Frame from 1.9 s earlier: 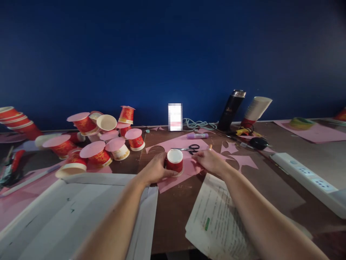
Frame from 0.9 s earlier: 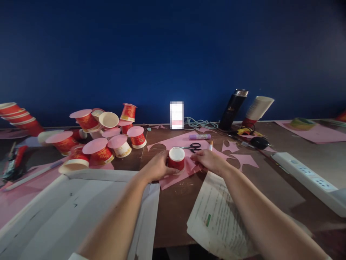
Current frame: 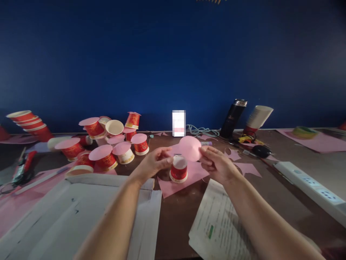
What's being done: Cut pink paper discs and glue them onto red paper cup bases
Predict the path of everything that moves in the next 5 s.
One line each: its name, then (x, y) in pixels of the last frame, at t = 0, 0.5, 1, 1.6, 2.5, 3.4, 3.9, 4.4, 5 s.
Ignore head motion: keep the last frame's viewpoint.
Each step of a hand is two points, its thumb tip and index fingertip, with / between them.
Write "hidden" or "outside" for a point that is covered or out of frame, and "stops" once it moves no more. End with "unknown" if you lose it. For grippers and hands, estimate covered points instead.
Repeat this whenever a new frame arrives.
pink paper disc: (190, 148) (179, 156) (179, 157) (179, 162) stops
left hand: (174, 160)/(173, 151) (171, 151)/(166, 159) (172, 154)/(168, 159) (175, 156)/(168, 162) (175, 155)/(168, 164) (177, 158)/(170, 163) (176, 157)/(170, 163) (171, 152)/(171, 152) (176, 159)/(179, 159)
right hand: (202, 148)/(205, 154) (189, 153)/(192, 162) (190, 153)/(194, 160) (188, 155)/(193, 163) (184, 157)/(190, 164) (185, 158)/(190, 165) (189, 153)/(192, 163) (182, 163)/(180, 152) (180, 166)/(178, 155)

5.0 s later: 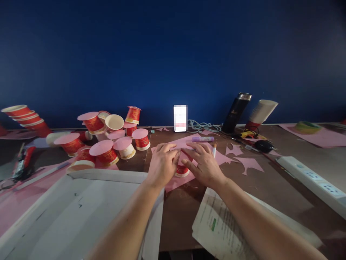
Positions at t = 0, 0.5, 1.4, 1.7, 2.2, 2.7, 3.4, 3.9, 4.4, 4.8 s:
left hand: (179, 154)/(182, 154) (180, 153)/(182, 151) (181, 155)/(179, 147) (178, 152)/(177, 144) (176, 151)/(176, 145) (173, 150)/(172, 146) (176, 150)/(178, 147) (179, 153)/(179, 154) (180, 152)/(180, 147) (181, 154)/(179, 144)
right hand: (183, 161)/(181, 150) (182, 161)/(181, 149) (184, 159)/(184, 146) (190, 152)/(190, 144) (190, 151)/(189, 146) (190, 149)/(188, 146) (192, 149)/(189, 143) (184, 159)/(182, 149) (186, 157)/(186, 144) (183, 158)/(188, 143)

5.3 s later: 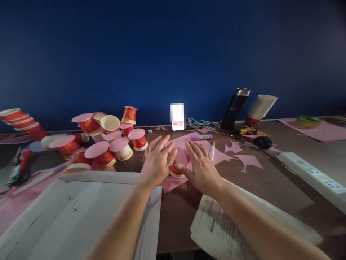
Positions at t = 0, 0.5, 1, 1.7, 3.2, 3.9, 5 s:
red paper cup: (177, 169) (177, 169) (177, 169) (179, 166) (174, 155) (176, 156) (180, 158)
pink paper disc: (180, 156) (179, 155) (179, 155) (179, 157) (176, 148) (178, 150) (183, 152)
left hand: (176, 152)/(176, 142) (180, 158)/(179, 146) (180, 159)/(179, 146) (180, 176)/(177, 151) (176, 159)/(172, 140) (177, 160)/(173, 142) (179, 160)/(176, 144)
right hand: (178, 164)/(184, 143) (174, 169)/(183, 146) (175, 168)/(182, 147) (178, 171)/(187, 144) (182, 156)/(190, 137) (183, 157)/(190, 140) (179, 160)/(187, 140)

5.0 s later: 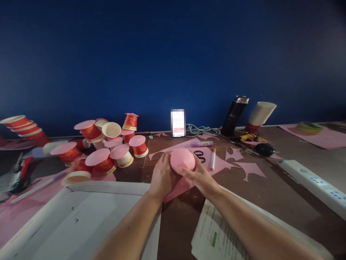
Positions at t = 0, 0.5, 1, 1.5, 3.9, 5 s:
red paper cup: (181, 167) (175, 165) (176, 166) (162, 157) (58, 170) (58, 170)
pink paper disc: (183, 161) (177, 158) (178, 159) (163, 149) (52, 164) (52, 164)
left hand: (179, 168)/(176, 153) (178, 167)/(171, 151) (179, 169)/(173, 152) (170, 156)/(159, 146) (79, 171)/(71, 163) (173, 167)/(179, 165)
right hand: (179, 169)/(187, 148) (185, 162)/(192, 146) (188, 158)/(193, 147) (189, 158)/(192, 146) (197, 156)/(197, 148) (199, 161)/(197, 154)

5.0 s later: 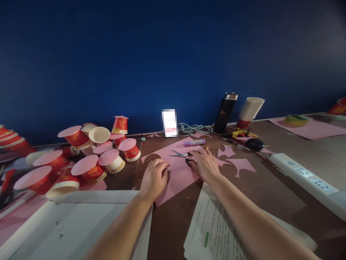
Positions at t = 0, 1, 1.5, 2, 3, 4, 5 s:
black-handled scissors: (185, 156) (215, 147) (214, 151) stops
white marker with orange cap: (207, 150) (207, 150) (201, 159) (196, 149) (158, 167) (157, 178) (129, 189)
left hand: (165, 169)/(171, 166) (172, 173)/(176, 172) (165, 169)/(169, 167) (157, 165)/(159, 162) (164, 172)/(165, 174) (176, 172)/(173, 173) (176, 173)/(172, 177)
right hand: (191, 161)/(189, 154) (216, 150)/(219, 145) (203, 157)/(207, 154) (202, 150)/(203, 142) (181, 160)/(186, 162) (176, 163)/(178, 167) (175, 165)/(177, 170)

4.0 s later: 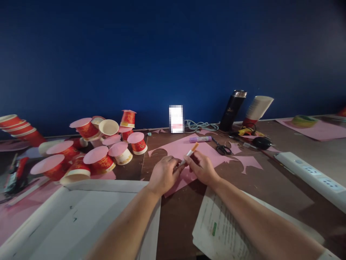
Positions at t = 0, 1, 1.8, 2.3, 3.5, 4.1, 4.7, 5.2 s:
white marker with orange cap: (188, 155) (173, 159) (174, 160) (174, 159) (179, 159) (194, 157) (218, 144) (243, 140)
red paper cup with pink disc attached: (138, 143) (138, 143) (138, 143) (138, 143) (138, 143) (140, 143) (169, 155) (190, 163)
left hand: (185, 165)/(182, 166) (185, 166)/(180, 170) (184, 165)/(182, 166) (186, 166)/(183, 166) (156, 148)/(150, 138) (145, 141)/(126, 127) (174, 153)/(155, 129) (195, 166)/(179, 137)
right hand: (186, 156)/(186, 160) (184, 158)/(186, 163) (183, 159)/(183, 162) (183, 159)/(186, 164) (184, 157)/(187, 164) (182, 160)/(186, 166) (197, 145)/(198, 152) (210, 138)/(208, 147)

